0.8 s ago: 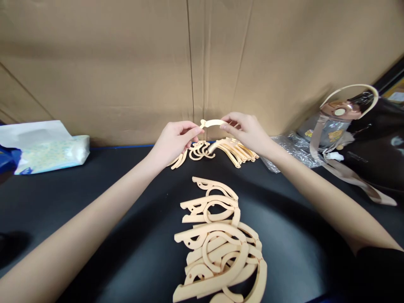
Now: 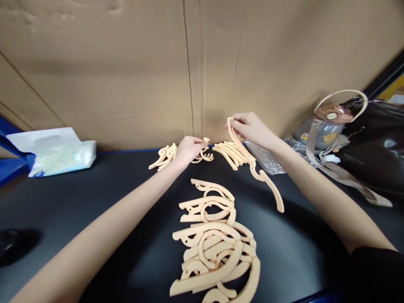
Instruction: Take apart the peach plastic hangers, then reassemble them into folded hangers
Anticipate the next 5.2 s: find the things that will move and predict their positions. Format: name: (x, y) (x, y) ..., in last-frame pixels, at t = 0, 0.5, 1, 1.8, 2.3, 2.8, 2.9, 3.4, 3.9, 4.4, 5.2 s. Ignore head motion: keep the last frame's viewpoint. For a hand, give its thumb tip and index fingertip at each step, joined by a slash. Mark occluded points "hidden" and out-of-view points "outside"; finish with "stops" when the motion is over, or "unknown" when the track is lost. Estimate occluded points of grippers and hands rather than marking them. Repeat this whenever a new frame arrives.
peach plastic folding hanger: (254, 164) (210, 132) (200, 160) (216, 148) (216, 148) hidden hidden hidden hidden hidden hidden
peach plastic folding hanger: (210, 207) (210, 207) (210, 207) (210, 207) (210, 207) (210, 207) (210, 207) (210, 207) (210, 207) (211, 205) (229, 157)
peach notched hanger end piece: hidden hidden hidden (174, 145) (172, 154) hidden hidden hidden hidden hidden hidden
left hand: (209, 141)/(205, 140) (195, 124)/(210, 148) (209, 145)/(208, 157) (183, 145)/(182, 150) (178, 147)/(175, 147) (201, 163)/(201, 162) (215, 172)/(215, 165) (227, 166)/(223, 161) (204, 182)/(203, 177) (201, 182)/(205, 183) (197, 152)/(199, 163)
right hand: (230, 124)/(228, 131) (237, 119)/(234, 118) (213, 149)/(211, 152) (219, 147)/(217, 149) (218, 150)/(217, 151) (235, 147)/(234, 144) (238, 150)/(236, 148) (238, 151)/(233, 149) (221, 184)/(219, 178) (216, 199)/(222, 200) (227, 145)/(232, 148)

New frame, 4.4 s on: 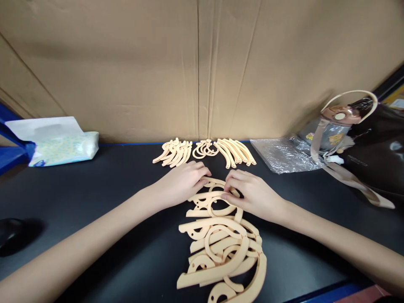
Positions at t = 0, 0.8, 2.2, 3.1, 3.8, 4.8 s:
peach plastic folding hanger: (217, 201) (239, 153) (281, 132) (197, 155) (193, 155) (169, 168)
peach notched hanger end piece: hidden (215, 169) (171, 149) hidden hidden hidden
left hand: (207, 178)/(210, 179) (205, 147)/(207, 158) (179, 140)/(174, 140) (210, 145)/(206, 150) (210, 151)/(195, 153) (208, 143)/(187, 148)
right hand: (222, 195)/(227, 196) (236, 141)/(240, 145) (236, 125)/(237, 132) (221, 140)/(217, 138) (219, 142)/(212, 143) (220, 143)/(223, 148)

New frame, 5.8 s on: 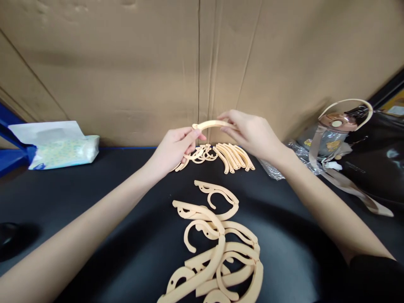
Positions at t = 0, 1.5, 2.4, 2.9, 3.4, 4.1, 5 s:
peach plastic folding hanger: (217, 125) (212, 126) (240, 131) (222, 140) (219, 151) hidden hidden
peach plastic folding hanger: (220, 196) (220, 196) (220, 196) (220, 196) (220, 196) (220, 196) (232, 145)
peach notched hanger end piece: hidden (198, 141) (204, 136) (166, 153) hidden hidden hidden
left hand: (200, 131)/(206, 143) (203, 133)/(208, 146) (206, 145)/(206, 152) (175, 151)/(171, 153) unknown
right hand: (222, 126)/(219, 124) (238, 123)/(236, 122) (239, 132)/(237, 137) (222, 140)/(222, 146) (219, 147)/(219, 149) (213, 160)/(216, 162) (232, 133)/(229, 132)

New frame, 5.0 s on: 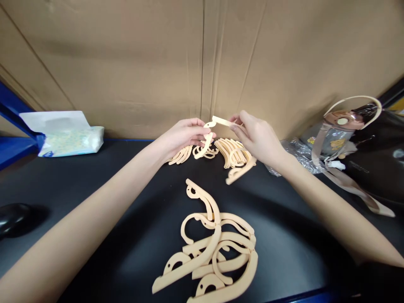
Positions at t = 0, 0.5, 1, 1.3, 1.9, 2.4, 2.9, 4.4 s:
peach plastic folding hanger: (232, 139) (243, 162) (280, 160) (291, 163) (215, 139) (208, 157) (201, 154) (188, 150)
peach notched hanger end piece: (206, 141) (210, 156) (198, 142) (178, 139) hidden hidden hidden hidden
peach curved hanger arm: hidden hidden hidden hidden (234, 118) hidden hidden (241, 146)
peach plastic hanger hook: hidden hidden hidden (262, 136) (223, 149) (220, 168) (210, 165) (202, 153)
left hand: (213, 132)/(209, 134) (223, 131)/(223, 145) (208, 134)/(205, 142) (185, 131)/(183, 131) (221, 132)/(220, 143) (221, 155)/(212, 156) (212, 156)/(205, 155) (218, 137)/(194, 139)
right hand: (233, 127)/(230, 126) (234, 136)/(227, 139) (244, 127)/(244, 137) (234, 121)/(240, 136) (249, 118)/(253, 112) (226, 148)/(222, 151) (225, 148)/(219, 149) (241, 139)/(239, 141)

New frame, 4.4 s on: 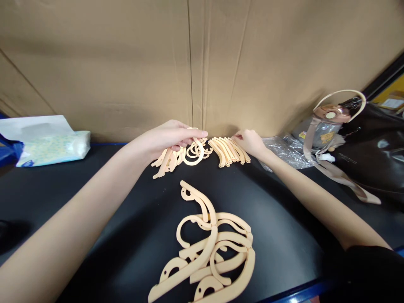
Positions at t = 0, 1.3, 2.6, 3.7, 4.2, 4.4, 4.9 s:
peach plastic folding hanger: (180, 151) (199, 144) (258, 164) (208, 148) (242, 124) (233, 132) (230, 138)
peach plastic hanger hook: (194, 154) (186, 145) (195, 141) hidden hidden hidden hidden
peach notched hanger end piece: hidden hidden (279, 185) (202, 157) (184, 140) (167, 145) hidden
left hand: (210, 137)/(185, 140) (205, 125)/(218, 121) (202, 132)/(199, 135) (210, 149)/(208, 157) (190, 147)/(183, 154) (171, 143)/(166, 143) (176, 173)/(167, 146)
right hand: (234, 137)/(233, 139) (203, 147)/(205, 150) (233, 122)/(229, 130) (222, 141)/(217, 145) (241, 123)/(241, 132) (233, 132)/(237, 142) (232, 137)/(233, 142)

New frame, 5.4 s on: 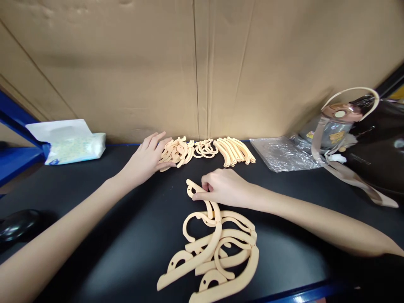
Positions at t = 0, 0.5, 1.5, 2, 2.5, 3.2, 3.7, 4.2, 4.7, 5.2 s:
peach plastic folding hanger: (205, 227) (218, 174) (287, 153) (208, 138) (200, 155) (188, 145) (185, 143) (205, 128) (229, 151) (277, 153)
peach notched hanger end piece: hidden (189, 158) (170, 140) hidden hidden hidden hidden hidden hidden hidden
peach curved hanger arm: hidden hidden hidden (228, 122) (229, 131) (230, 140) (225, 146) hidden hidden hidden
peach plastic hanger hook: hidden (207, 184) (254, 131) (205, 148) (204, 161) (193, 150) (194, 149) (190, 137) (204, 154) (203, 147)
left hand: (179, 160)/(172, 141) (199, 141)/(197, 153) (178, 132)/(175, 133) (195, 124)/(209, 146) (215, 157)/(207, 159) (210, 144)/(193, 152) (202, 134)/(197, 141) (195, 122)/(199, 128) (213, 141)/(211, 150) (205, 132)/(201, 131)
right hand: (193, 194)/(209, 194) (205, 144)/(214, 152) (230, 124)/(229, 132) (244, 118)/(248, 116) (222, 150)/(216, 150) (230, 135)/(229, 141) (215, 133)/(216, 138) (212, 132)/(215, 138) (222, 139)/(215, 141) (244, 112)/(241, 120)

